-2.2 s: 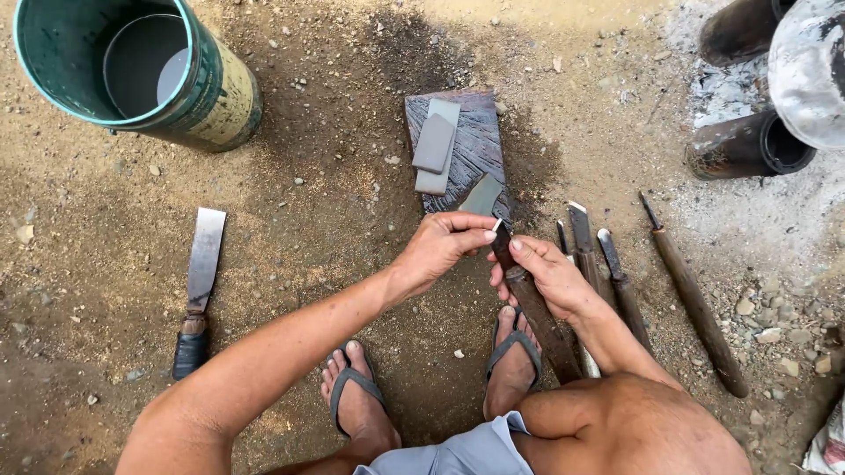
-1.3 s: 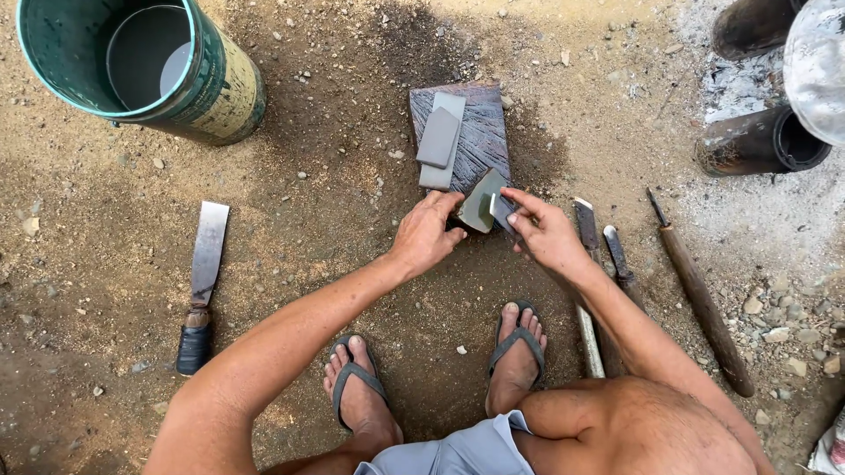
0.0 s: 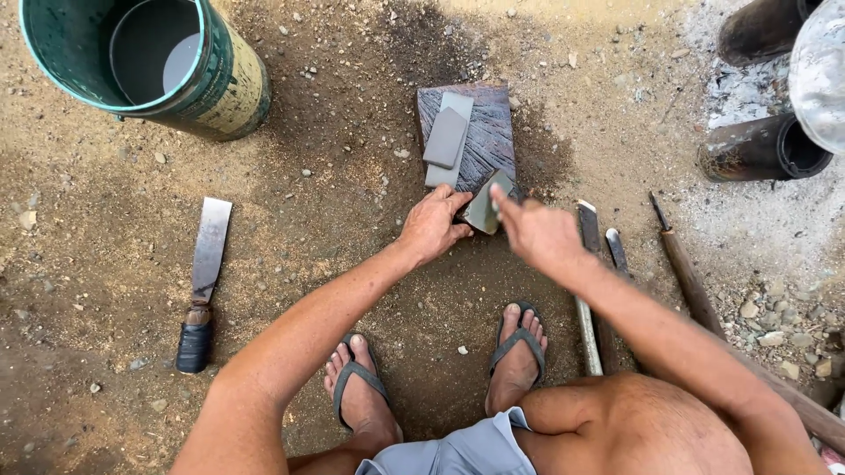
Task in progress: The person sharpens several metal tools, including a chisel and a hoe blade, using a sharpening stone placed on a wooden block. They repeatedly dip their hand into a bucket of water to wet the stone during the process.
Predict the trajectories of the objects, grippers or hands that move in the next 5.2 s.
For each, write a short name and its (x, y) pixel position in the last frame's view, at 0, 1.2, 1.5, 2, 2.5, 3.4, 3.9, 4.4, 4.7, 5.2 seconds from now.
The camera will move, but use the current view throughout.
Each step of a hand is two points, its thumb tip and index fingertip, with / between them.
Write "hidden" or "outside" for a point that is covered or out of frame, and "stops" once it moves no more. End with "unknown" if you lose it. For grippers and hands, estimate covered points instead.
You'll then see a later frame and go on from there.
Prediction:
long chisel with dark reddish wooden handle: (667, 323) (271, 299) (253, 301) (300, 317) (254, 361) stops
long chisel with brown wooden pole handle: (603, 317) (603, 317) (603, 317) (627, 333) (625, 308) (679, 332) (704, 315) (708, 300) stops
left hand: (470, 236)/(468, 193) (272, 336)/(244, 309) (259, 343)/(224, 321) (294, 307)/(278, 279) (368, 119)/(342, 124) (474, 148)/(467, 173) (508, 253)/(487, 212) stops
right hand: (496, 217)/(487, 187) (687, 222)/(686, 226) (635, 271)/(638, 270) (623, 264)/(636, 253) (619, 251)/(635, 251) (527, 239)/(522, 217) (523, 236)/(517, 219) (534, 206)/(532, 189) stops

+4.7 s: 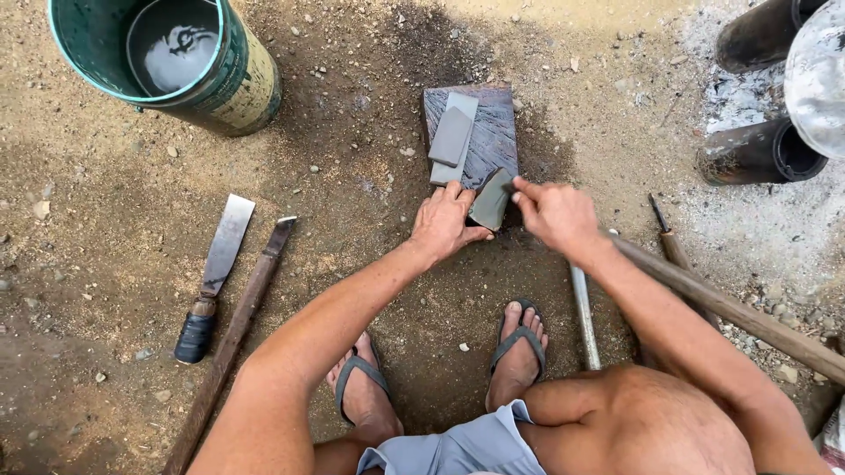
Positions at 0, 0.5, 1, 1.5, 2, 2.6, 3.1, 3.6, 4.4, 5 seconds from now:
long chisel with brown wooden pole handle: (687, 285) (689, 282) (694, 281) (632, 305) (666, 330) (655, 333) (653, 328) (648, 295) (688, 264) (690, 271)
right hand: (514, 199)/(516, 183) (513, 195)/(514, 180) (509, 217)/(508, 201) (518, 210)/(508, 183) (503, 229)/(491, 200) (501, 223)/(492, 194) (500, 220)/(494, 189) (546, 166)/(543, 140) (510, 211)/(506, 192) (515, 205)/(512, 185)

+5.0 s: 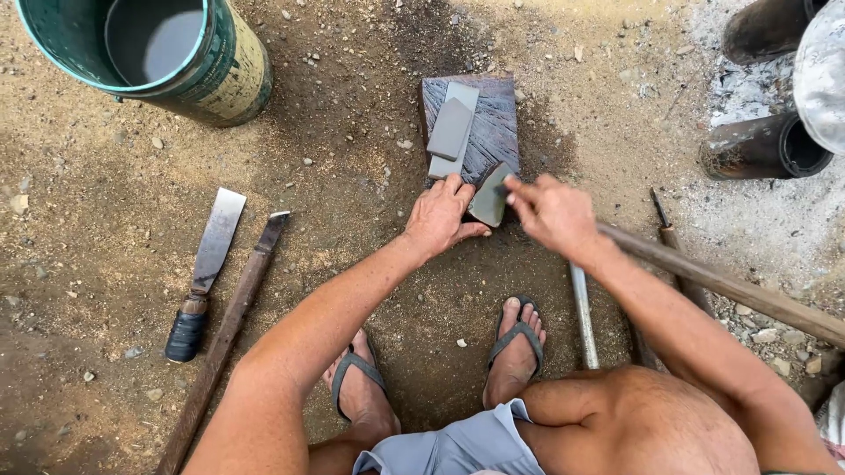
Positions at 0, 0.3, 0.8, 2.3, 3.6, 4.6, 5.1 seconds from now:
long chisel with brown wooden pole handle: (687, 273) (687, 281) (689, 264) (645, 328) (653, 291) (691, 273) (689, 262)
right hand: (512, 204)/(510, 183) (506, 206)/(503, 189) (518, 191)/(520, 174) (505, 210)/(503, 181) (544, 166)/(546, 140) (513, 200)/(512, 181) (510, 211)/(507, 190)

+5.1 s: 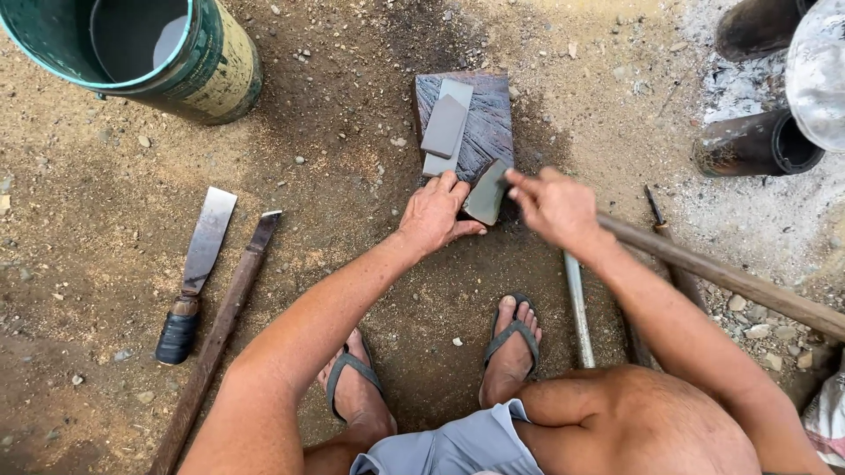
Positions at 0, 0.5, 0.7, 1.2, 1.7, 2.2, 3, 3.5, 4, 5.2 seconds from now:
long chisel with brown wooden pole handle: (687, 260) (702, 286) (630, 311) (640, 324) (638, 314) (638, 333) (678, 256) (673, 264) (704, 238) (634, 336)
right hand: (507, 209)/(504, 188) (557, 168)/(548, 151) (518, 197)/(508, 173) (496, 216)/(491, 185) (504, 197)/(502, 172) (486, 234)/(478, 199) (510, 208)/(504, 180) (488, 237)/(479, 215) (555, 153)/(551, 139) (484, 229)/(477, 197)

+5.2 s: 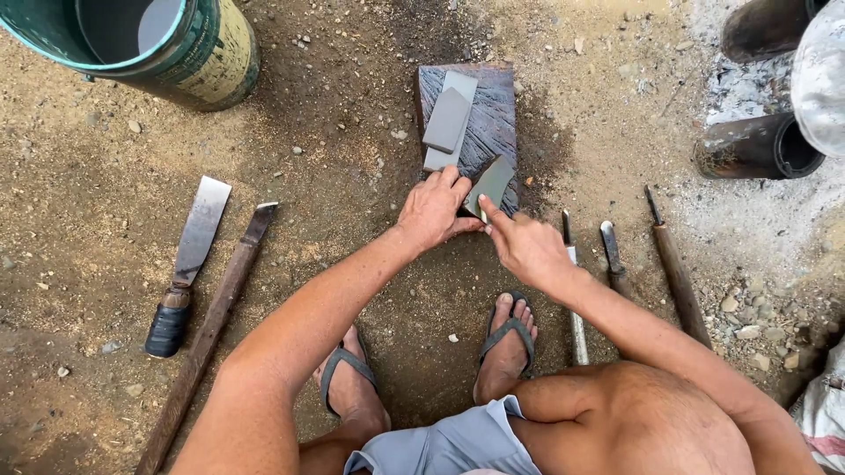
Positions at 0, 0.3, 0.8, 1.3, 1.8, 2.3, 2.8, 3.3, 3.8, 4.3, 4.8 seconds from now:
long chisel with brown wooden pole handle: (640, 334) (642, 338) (645, 299) (676, 265) (712, 258) (554, 317) (554, 323) (539, 315) stops
left hand: (479, 228)/(463, 189) (478, 228)/(464, 188) (482, 230)/(462, 188) (481, 230)/(463, 186) (482, 229)/(462, 187) (502, 210)/(508, 203) (501, 209)/(504, 203) (504, 197)/(493, 163) (504, 201)/(498, 172) (502, 196)/(496, 170) (500, 205)/(501, 169)
right hand: (491, 222)/(485, 189) (495, 217)/(488, 189) (527, 194)/(521, 160) (495, 232)/(485, 207) (542, 155)/(538, 138) (517, 222)/(503, 225) (517, 221)/(504, 221) (516, 224)/(497, 238) stops

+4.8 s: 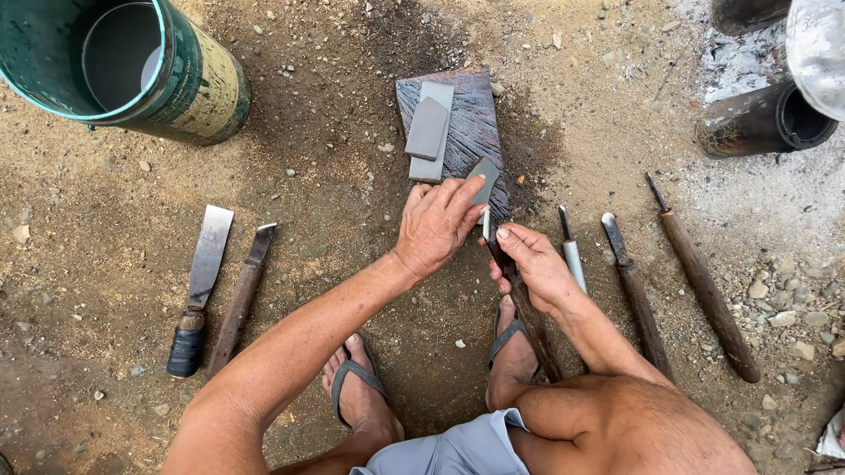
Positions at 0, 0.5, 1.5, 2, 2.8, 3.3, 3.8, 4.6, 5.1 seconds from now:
long chisel with brown wooden pole handle: (532, 323) (522, 333) (537, 292) (521, 261) (552, 253) (573, 274) (555, 282) (516, 274) (526, 273)
greenish wedge-shaped whetstone: (482, 181) (482, 181) (482, 181) (482, 181) (466, 186) (485, 93) (492, 96) stops
small flat gray whetstone: (425, 128) (425, 128) (424, 123) (435, 151) (445, 142) hidden hidden (405, 157) (426, 167)
left hand: (484, 213)/(481, 177) (481, 235)/(495, 226) (443, 151)/(402, 108) (422, 191)/(425, 128) (481, 209)/(483, 160) (507, 116)/(477, 89) (458, 162)/(436, 120) (424, 186)/(405, 141) (429, 191)/(404, 147)
right hand: (501, 231)/(484, 244) (503, 239)/(492, 257) (473, 183)/(481, 131) (450, 137)/(453, 88) (499, 143)/(512, 87) (530, 171)/(550, 113) (494, 172)/(505, 114) (451, 167)/(450, 116) (461, 155)/(464, 103)

